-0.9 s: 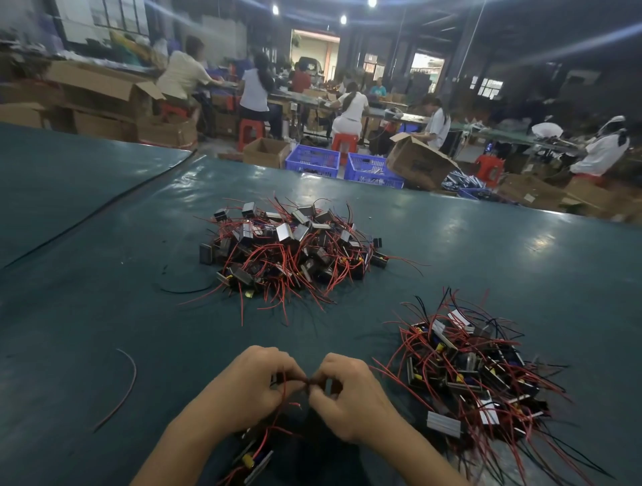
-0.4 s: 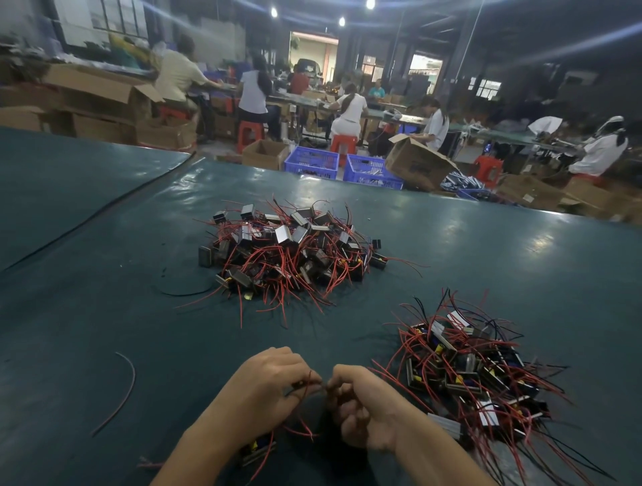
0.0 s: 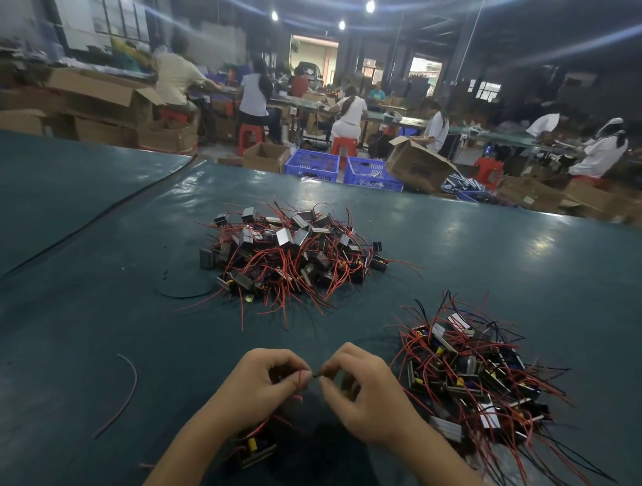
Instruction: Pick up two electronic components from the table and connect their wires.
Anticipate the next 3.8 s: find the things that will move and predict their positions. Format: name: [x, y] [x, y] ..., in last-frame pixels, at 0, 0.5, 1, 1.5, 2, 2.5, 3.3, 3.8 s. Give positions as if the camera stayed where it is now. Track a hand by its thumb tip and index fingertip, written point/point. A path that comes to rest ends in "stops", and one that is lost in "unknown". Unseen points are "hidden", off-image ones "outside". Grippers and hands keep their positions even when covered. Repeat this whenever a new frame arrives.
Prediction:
black electronic components with red and black wires: [256, 445] [248, 449] [246, 449] [251, 447] [262, 434] [264, 440] [297, 408] [410, 302]
left hand: [308, 374]/[311, 380] [308, 379]/[307, 390] [307, 384]/[306, 389] [306, 382]/[303, 384] [308, 366]/[313, 368] [312, 374]/[308, 382] [323, 373]/[321, 372] [289, 343]/[294, 325]
right hand: [318, 378]/[320, 382] [315, 385]/[318, 387] [312, 375]/[308, 371] [316, 384]/[314, 396] [315, 358]/[314, 370] [315, 369]/[319, 385] [332, 373]/[338, 387] [438, 264]/[434, 268]

